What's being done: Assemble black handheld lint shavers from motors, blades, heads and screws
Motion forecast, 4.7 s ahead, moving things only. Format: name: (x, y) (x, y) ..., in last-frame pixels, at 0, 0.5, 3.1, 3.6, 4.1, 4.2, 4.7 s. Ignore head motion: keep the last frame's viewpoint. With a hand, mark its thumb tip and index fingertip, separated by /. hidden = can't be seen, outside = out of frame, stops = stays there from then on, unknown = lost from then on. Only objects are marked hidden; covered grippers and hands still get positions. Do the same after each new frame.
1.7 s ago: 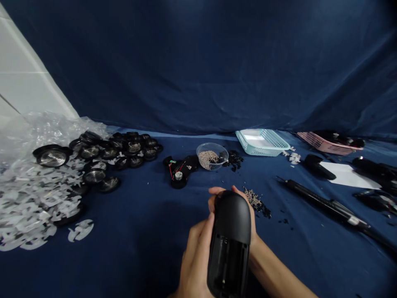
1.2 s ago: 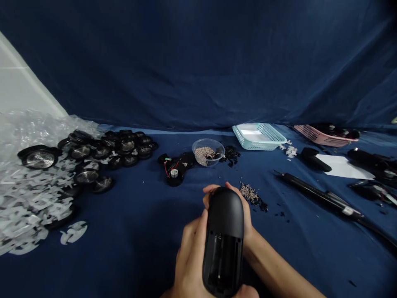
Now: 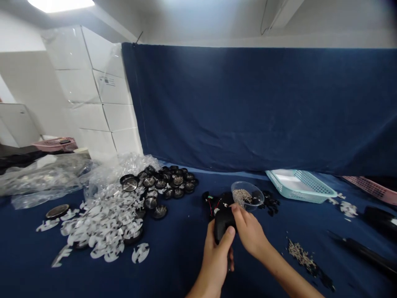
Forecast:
assembled black lint shaver: (225, 232) (225, 241) (5, 209) (5, 209) hidden hidden hidden
black shaver housing shell: (226, 199) (226, 199) (226, 199) (226, 199) (227, 213) (227, 216) (228, 236)
black shaver housing with motor and red wires: (212, 206) (212, 206) (212, 206) (212, 206) (215, 208) (215, 210) (238, 270)
left hand: (232, 226)/(225, 222) (213, 217)/(231, 236) (7, 227)/outside unknown
right hand: (233, 206)/(227, 215) (219, 229)/(218, 195) unknown

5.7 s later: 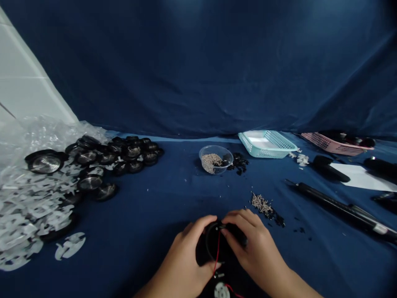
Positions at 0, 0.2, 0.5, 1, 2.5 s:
black shaver housing shell: (222, 238) (223, 240) (221, 230) (219, 222) (217, 238)
left hand: (211, 264)/(214, 221) (209, 262)/(213, 221) (212, 248)/(211, 213) (207, 248)/(206, 213) (210, 241)/(216, 227)
right hand: (229, 228)/(221, 224) (230, 227)/(221, 225) (234, 226)/(228, 224) (238, 240)/(231, 230) (230, 236)/(223, 237)

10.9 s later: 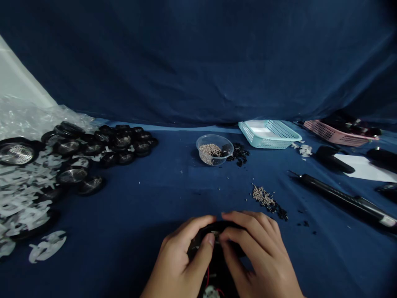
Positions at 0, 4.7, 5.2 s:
black shaver housing shell: (220, 231) outside outside
right hand: (231, 236)/(222, 241) outside outside

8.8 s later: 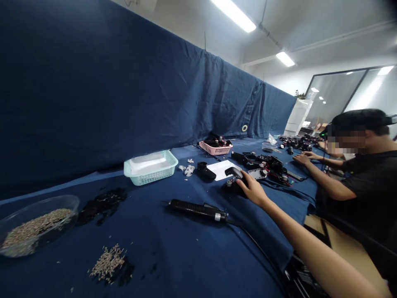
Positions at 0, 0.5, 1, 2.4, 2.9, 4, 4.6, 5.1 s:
black shaver housing shell: (239, 187) (248, 197) outside hidden hidden outside hidden hidden
right hand: (239, 180)/(240, 173) (254, 190)/(240, 193) outside unknown

